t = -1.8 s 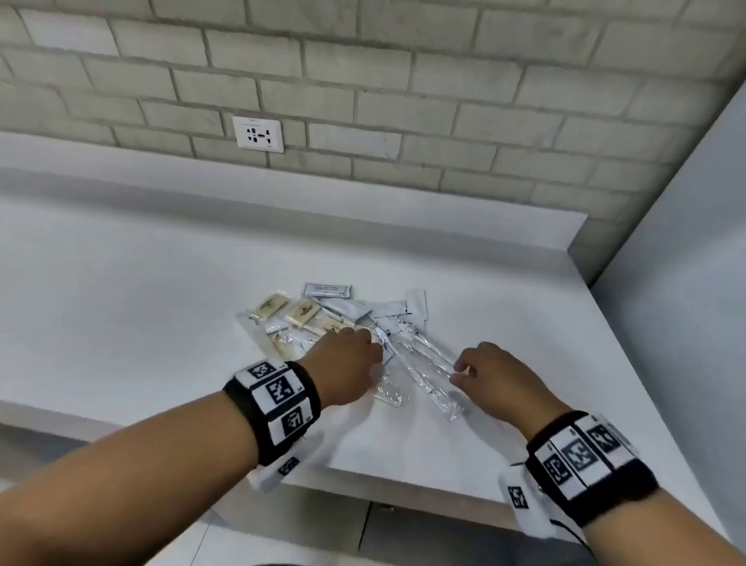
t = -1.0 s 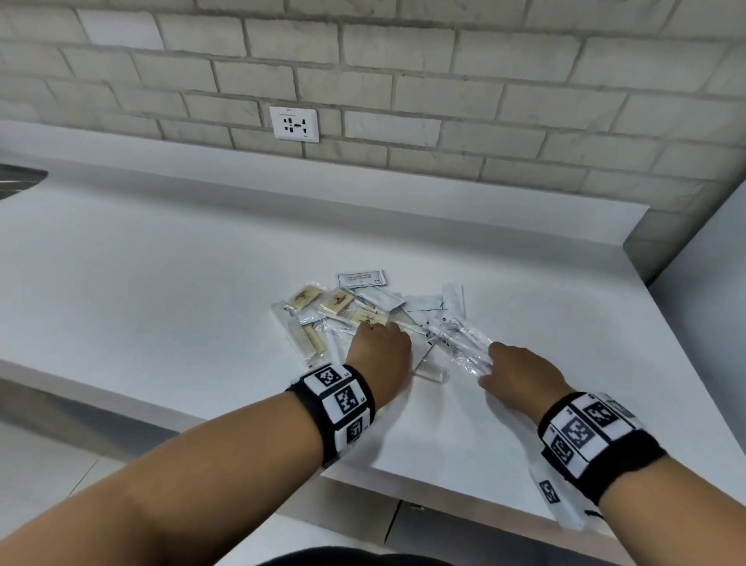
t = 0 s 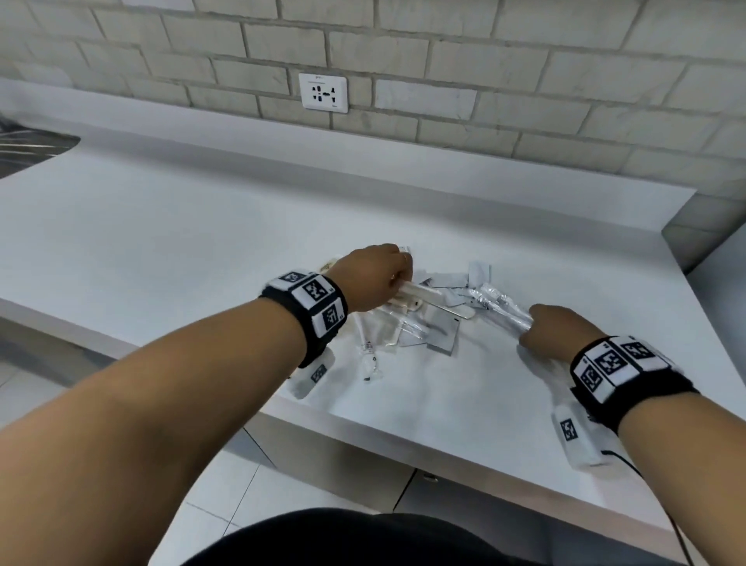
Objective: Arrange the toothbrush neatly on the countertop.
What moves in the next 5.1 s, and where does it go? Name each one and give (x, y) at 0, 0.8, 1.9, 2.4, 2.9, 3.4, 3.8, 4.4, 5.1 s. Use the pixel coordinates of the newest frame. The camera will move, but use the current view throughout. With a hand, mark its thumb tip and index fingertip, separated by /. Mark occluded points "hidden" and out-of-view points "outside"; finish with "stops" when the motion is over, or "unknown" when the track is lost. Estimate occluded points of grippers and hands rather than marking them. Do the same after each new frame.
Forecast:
wrapped white toothbrush: (365, 348) (387, 348) (292, 207) (300, 210) (308, 186) (311, 175) (311, 174) (305, 171) (301, 162)
wrapped white toothbrush: hidden hidden hidden (335, 195) (342, 199) (342, 195) (330, 191) (316, 180) (311, 160)
left hand: (397, 278)/(405, 279) (376, 324)/(384, 326) (301, 197)/(304, 207) (309, 216)/(323, 206) (317, 204)/(311, 190) (319, 198)/(312, 191) (316, 205)/(319, 202) (312, 197)/(320, 184) (322, 209)/(333, 193)
right hand: (531, 338)/(535, 334) (443, 319)/(440, 323) (376, 247)/(393, 244) (358, 192)/(365, 185) (348, 201)/(362, 208) (353, 214)/(353, 219) (338, 210)/(342, 211) (326, 198)/(332, 185) (380, 199)/(377, 203)

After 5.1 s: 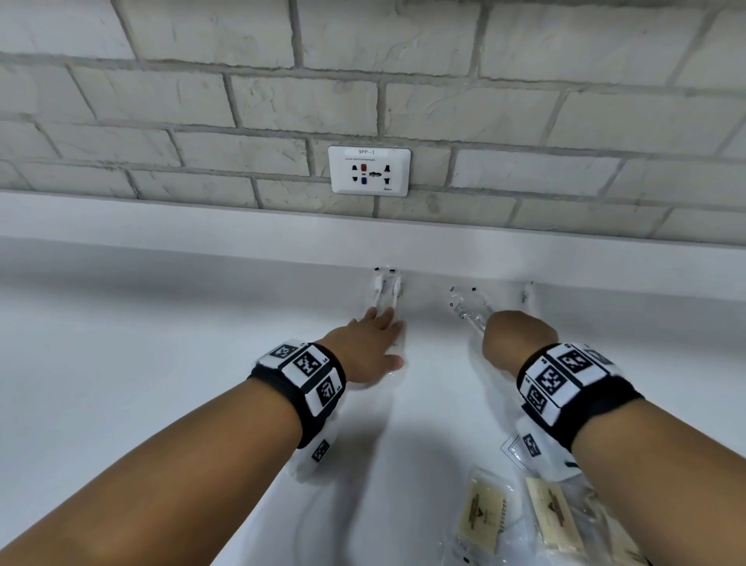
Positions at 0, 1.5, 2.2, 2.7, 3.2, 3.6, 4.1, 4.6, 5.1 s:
wrapped white toothbrush: (471, 317) (424, 311) (431, 321) (409, 308) stops
wrapped white toothbrush: (483, 302) (483, 302) (483, 302) (483, 302) (491, 318) (422, 314) stops
wrapped white toothbrush: (528, 300) (528, 300) (528, 300) (528, 300) (528, 300) (528, 300) (510, 304) (495, 307) (442, 325)
left hand: (400, 357)/(400, 318) (402, 363)/(395, 317) (406, 362)/(399, 317) (397, 354)/(395, 314) (421, 367)/(423, 326) (411, 370)/(411, 322) (421, 370)/(421, 325) (428, 376)/(424, 333) (426, 376)/(419, 331)
right hand: (503, 340)/(482, 333) (435, 332)/(435, 339) (435, 309)/(444, 340) (405, 334)/(407, 328) (510, 322)/(523, 336) (431, 327)/(439, 312) (544, 312)/(548, 309) (474, 302)/(496, 311) (424, 348)/(438, 319)

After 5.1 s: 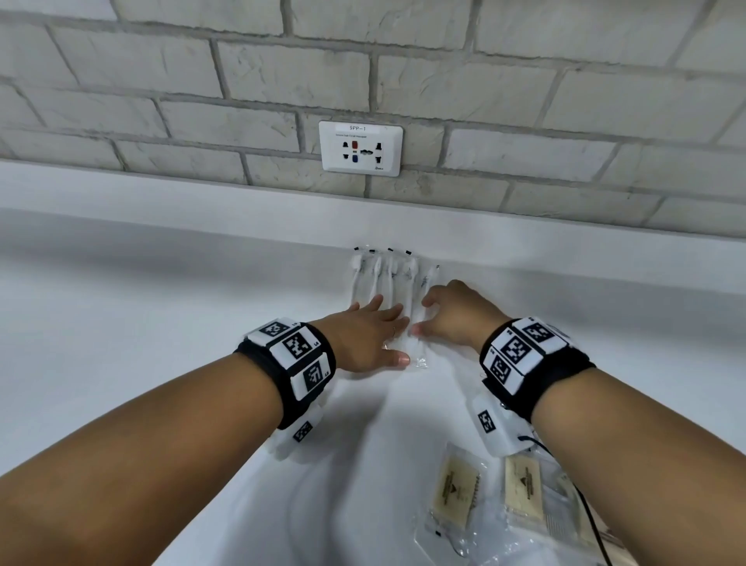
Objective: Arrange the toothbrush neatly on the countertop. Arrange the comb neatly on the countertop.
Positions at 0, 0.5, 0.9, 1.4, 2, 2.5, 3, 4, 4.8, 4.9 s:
wrapped white toothbrush: (375, 286) (375, 286) (375, 286) (375, 286) (361, 280) (364, 280) (364, 295) stops
wrapped white toothbrush: (393, 288) (393, 288) (393, 288) (393, 288) (377, 291) stops
wrapped white toothbrush: (410, 294) (410, 294) (410, 294) (410, 294) (393, 290) stops
wrapped white toothbrush: (427, 306) (448, 288) (430, 290) (419, 308) (408, 295) stops
wrapped pale comb: hidden hidden hidden hidden hidden hidden hidden hidden (587, 505) (601, 515)
left hand: (410, 357)/(406, 313) (409, 360)/(404, 315) (409, 360)/(406, 313) (399, 352)/(390, 297) (369, 340)/(370, 291) (367, 337)/(369, 291) (402, 372)/(405, 325) (611, 549)/(584, 519) (586, 532)/(556, 555) (589, 561)/outside
right hand: (410, 329)/(426, 302) (463, 311)/(463, 316) (435, 307)/(433, 302) (403, 329)/(406, 294) (383, 344)/(386, 294) (388, 347)/(399, 284) (518, 401)/(517, 377) outside outside (728, 518)/outside

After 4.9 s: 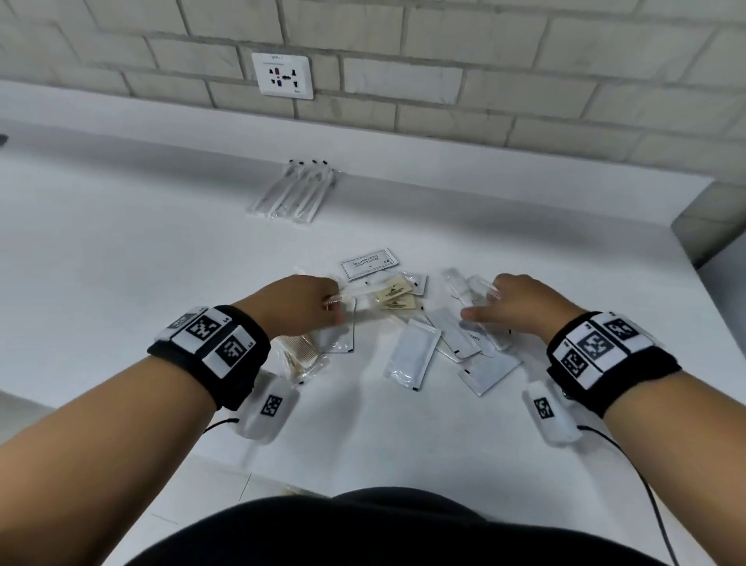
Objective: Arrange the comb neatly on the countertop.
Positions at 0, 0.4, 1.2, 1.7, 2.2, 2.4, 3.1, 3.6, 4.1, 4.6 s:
wrapped pale comb: (361, 289) (312, 335) (314, 314) (302, 281) (305, 230) (328, 203) (384, 185) (370, 196) (355, 207) (360, 222)
wrapped pale comb: hidden hidden hidden hidden hidden hidden (364, 184) (368, 199) (383, 197) (376, 190)
left hand: (347, 313)/(325, 314) (282, 365)/(301, 323) (300, 324)/(282, 321) (289, 296)/(271, 295) (299, 234)/(304, 231) (322, 220)/(325, 215) (390, 199)/(382, 184) (350, 190)/(350, 187) (347, 184)/(359, 198) (369, 222)/(364, 206)
right hand: (463, 315)/(497, 306) (480, 329)/(482, 310) (442, 351)/(447, 344) (443, 381)/(450, 373) (457, 277)/(450, 255) (401, 235)/(415, 229) (390, 190)/(392, 195) (377, 217)/(385, 220) (395, 219)/(406, 216) (387, 235)/(389, 212)

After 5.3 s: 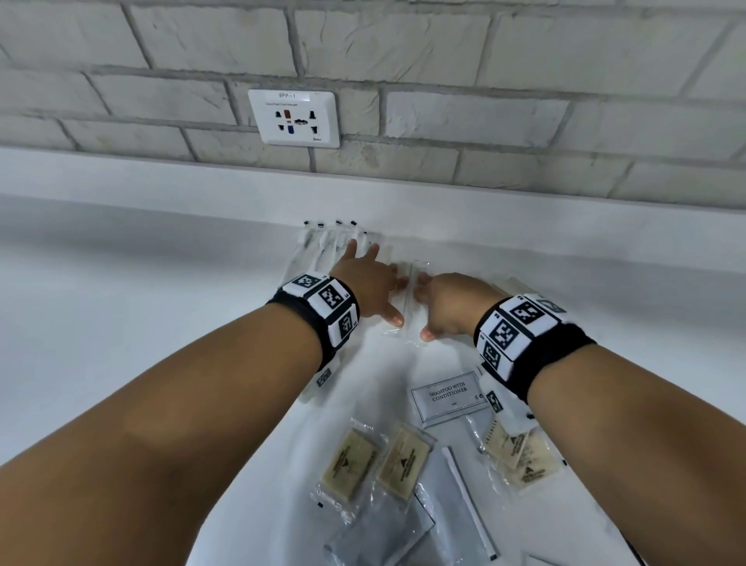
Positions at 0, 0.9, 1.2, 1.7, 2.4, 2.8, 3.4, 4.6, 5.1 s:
wrapped pale comb: (396, 301) (397, 299) (421, 263) stops
wrapped pale comb: (414, 303) (413, 299) (449, 272) stops
wrapped pale comb: hidden hidden (499, 302) (489, 290) (442, 319) (439, 303) (442, 303) (490, 306) (490, 306)
left hand: (406, 321)/(400, 274) (406, 319)/(394, 281) (418, 310)/(418, 271) (422, 317)/(427, 290) (425, 319)/(426, 287) (423, 323)/(418, 292) (425, 321)/(422, 285) (414, 301)/(421, 280) (444, 316)/(445, 313)
right hand: (420, 336)/(419, 303) (418, 329)/(419, 289) (500, 286)/(502, 279) (513, 303)/(509, 301) (455, 316)/(448, 293) (441, 324)/(448, 300) (439, 333)/(442, 299) (502, 272)/(499, 267) (544, 317)/(552, 305)

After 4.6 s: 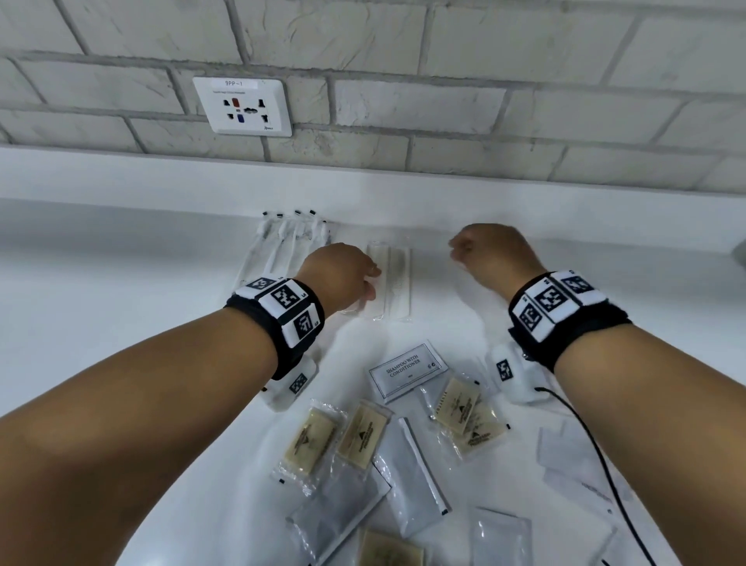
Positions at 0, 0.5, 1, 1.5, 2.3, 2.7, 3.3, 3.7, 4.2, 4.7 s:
wrapped pale comb: (399, 282) (399, 282) (399, 282) (399, 282) (399, 282) (399, 282) (399, 282) (399, 282) (399, 282) (427, 279)
wrapped pale comb: hidden (481, 272) (434, 255) (450, 292) (428, 286) stops
wrapped pale comb: (488, 260) (488, 260) (488, 260) (488, 260) (500, 256) (505, 255) (472, 272) (448, 282) stops
left hand: (371, 285)/(378, 265) (401, 298)/(403, 295) (398, 292)/(402, 299) (404, 293)/(406, 290) (398, 287)/(410, 289) (407, 293)/(410, 292) (419, 300)/(428, 288) (422, 298)/(428, 288) (422, 299)/(426, 288) (414, 286)/(414, 271)
right hand: (452, 253)/(450, 249) (494, 294)/(501, 283) (455, 253)/(451, 245) (453, 307)/(436, 276) (436, 271)/(444, 248) (522, 284)/(514, 287) (477, 301)/(469, 291) (452, 299)/(451, 284) (452, 295)/(447, 282) (445, 281)/(445, 264)

